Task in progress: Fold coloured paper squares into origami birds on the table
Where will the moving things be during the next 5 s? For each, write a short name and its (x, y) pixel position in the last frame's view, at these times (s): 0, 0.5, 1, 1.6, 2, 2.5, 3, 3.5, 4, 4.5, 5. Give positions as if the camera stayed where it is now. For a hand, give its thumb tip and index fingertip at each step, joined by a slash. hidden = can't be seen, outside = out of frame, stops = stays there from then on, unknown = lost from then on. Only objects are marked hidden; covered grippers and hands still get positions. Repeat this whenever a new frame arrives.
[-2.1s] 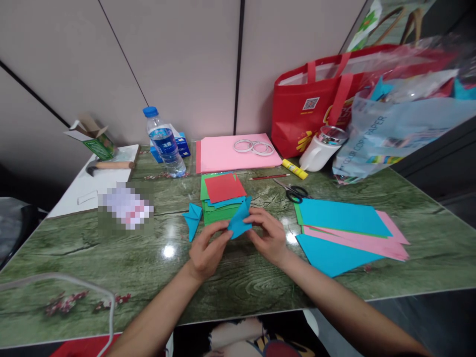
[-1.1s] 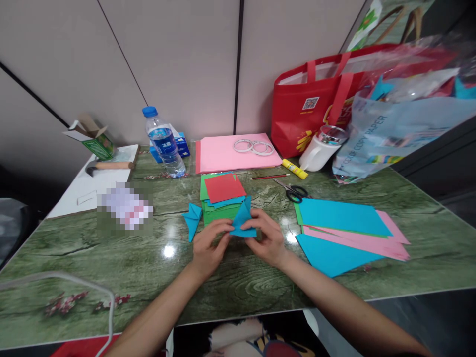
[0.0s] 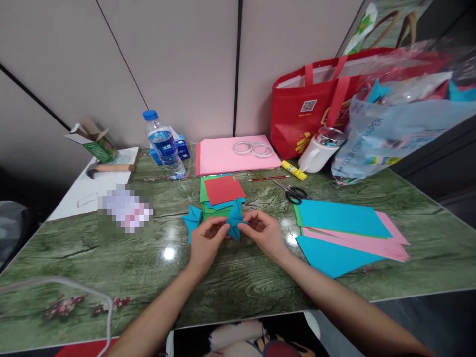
blue origami bird with spread points: (235, 219) (234, 219) (234, 220) (235, 222) (238, 226) (233, 225) (234, 227) (236, 226) (234, 225) (232, 232) (227, 221)
left hand: (231, 226)/(228, 221) (230, 225)/(229, 226) (228, 223)/(227, 226) (237, 230)/(230, 232) (237, 230)/(230, 234) (230, 222)/(227, 232) (231, 226)/(224, 237) (237, 230)/(228, 236) (229, 221)/(228, 231) (238, 232)/(237, 231) (230, 224)/(224, 226)
right hand: (239, 225)/(244, 223) (239, 225)/(243, 225) (237, 227)/(242, 220) (234, 232)/(238, 223) (238, 223)/(244, 226) (234, 235)/(238, 226) (230, 238)/(236, 231) (233, 235)/(236, 230) (237, 232)/(238, 219) (237, 234)/(233, 224) (239, 224)/(242, 220)

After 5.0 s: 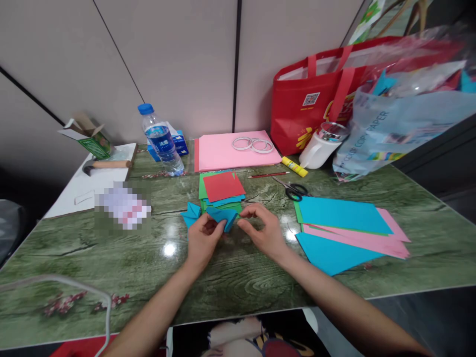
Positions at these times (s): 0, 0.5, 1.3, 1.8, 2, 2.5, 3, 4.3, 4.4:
blue origami bird with spread points: (225, 218) (227, 219) (231, 221) (229, 221) (225, 218) (229, 217) (237, 213) (228, 212) (228, 213)
left hand: (229, 222)/(223, 224) (223, 216)/(220, 222) (222, 216)/(227, 230) (225, 217)/(225, 229) (222, 216)/(223, 229) (229, 221)/(232, 220) (235, 226)/(234, 219) (232, 224)/(229, 221) (234, 228)/(230, 218)
right hand: (238, 222)/(241, 217) (237, 224)/(233, 222) (245, 222)/(239, 220) (235, 232)/(235, 229) (228, 243)/(230, 231) (234, 230)/(233, 227) (241, 218)/(237, 215) (236, 225)/(234, 219) (236, 226)/(235, 220)

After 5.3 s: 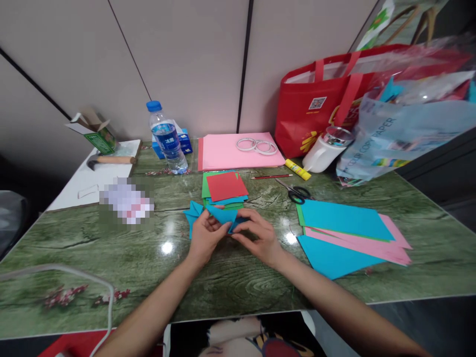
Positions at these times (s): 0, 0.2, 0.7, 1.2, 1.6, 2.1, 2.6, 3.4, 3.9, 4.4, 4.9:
blue origami bird with spread points: (228, 217) (231, 220) (238, 218) (239, 224) (243, 235) (244, 237) (236, 224) (233, 221) (236, 219) (233, 220) (229, 205)
left hand: (234, 223)/(224, 210) (237, 226)/(229, 218) (238, 228)/(235, 225) (237, 225)/(234, 229) (242, 234)/(240, 237) (245, 231)/(244, 240) (235, 222)/(233, 229) (232, 220)/(231, 222) (234, 222)/(232, 225) (231, 221)/(227, 230) (233, 229)/(231, 235)
right hand: (235, 235)/(237, 233) (235, 233)/(241, 222) (240, 226)/(239, 212) (237, 224)/(242, 223) (236, 222)/(239, 223) (239, 220)/(239, 218) (238, 229)/(240, 211) (241, 225)/(241, 219) (234, 227)/(239, 225) (240, 220)/(240, 224) (243, 208)/(242, 204)

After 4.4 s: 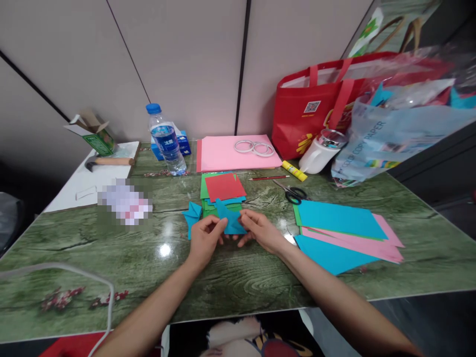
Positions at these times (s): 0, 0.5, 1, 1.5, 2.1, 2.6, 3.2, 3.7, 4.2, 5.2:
blue origami bird with spread points: (231, 220) (227, 206) (185, 196) stops
red paper square: (224, 187) (224, 187) (216, 186) (220, 188) (217, 191) (223, 209) (223, 217) (227, 216) (236, 216) (225, 223)
left hand: (229, 221)/(225, 230) (231, 229)/(229, 235) (213, 219)/(211, 227) (218, 215)/(219, 220) (216, 215)/(219, 218) (233, 226)/(217, 197) (211, 208)/(205, 190) (217, 211)/(213, 200) (223, 219)/(218, 198) (231, 222)/(208, 197)
right hand: (238, 220)/(238, 224) (240, 208)/(240, 205) (211, 202)/(210, 190) (222, 201)/(220, 196) (222, 200)/(221, 201) (234, 225)/(226, 224) (242, 220)/(236, 224) (226, 237)/(229, 202) (235, 226)/(228, 216) (237, 214)/(218, 224)

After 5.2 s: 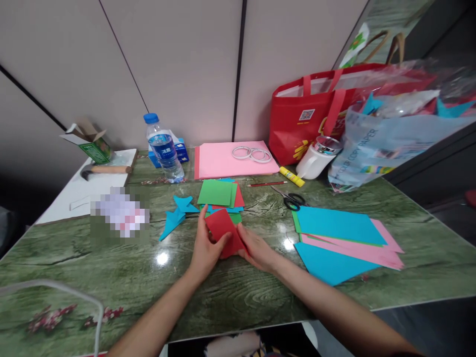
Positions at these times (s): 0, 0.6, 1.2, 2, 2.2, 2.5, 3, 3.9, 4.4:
red paper square: (225, 233) (230, 237) (229, 250) (226, 246) (226, 246) (226, 246) (227, 246) (226, 247) (229, 251)
left hand: (232, 231)/(207, 205) (224, 225)/(227, 227) (231, 230)/(230, 234) (223, 227)/(228, 228) (223, 227)/(228, 227) (223, 227)/(228, 228) (221, 228)/(228, 229) (221, 230)/(225, 230) (222, 229)/(224, 240)
right hand: (237, 223)/(218, 234) (230, 231)/(232, 231) (231, 230)/(234, 228) (233, 228)/(231, 229) (235, 228)/(232, 230) (235, 229)/(232, 231) (235, 229)/(232, 231) stops

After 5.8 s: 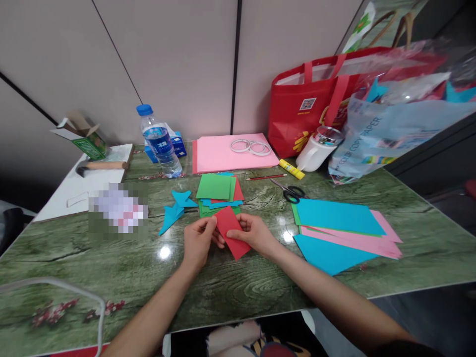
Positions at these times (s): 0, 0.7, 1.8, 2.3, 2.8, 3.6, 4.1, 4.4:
red paper square: (233, 232) (233, 232) (233, 233) (235, 235) (238, 236) (236, 245) (231, 238) (231, 238)
left hand: (219, 218)/(221, 227) (218, 219)/(222, 228) (224, 222)/(223, 230) (226, 222)/(222, 232) (229, 224)/(224, 234) (226, 222)/(221, 239) (220, 217)/(218, 230) (220, 218)/(219, 230)
right hand: (226, 234)/(227, 225) (226, 234)/(228, 226) (226, 235)/(229, 228) (235, 219)/(240, 231) (236, 215)/(236, 225) (229, 228)/(237, 241) (228, 225)/(233, 238) (229, 223)/(239, 233)

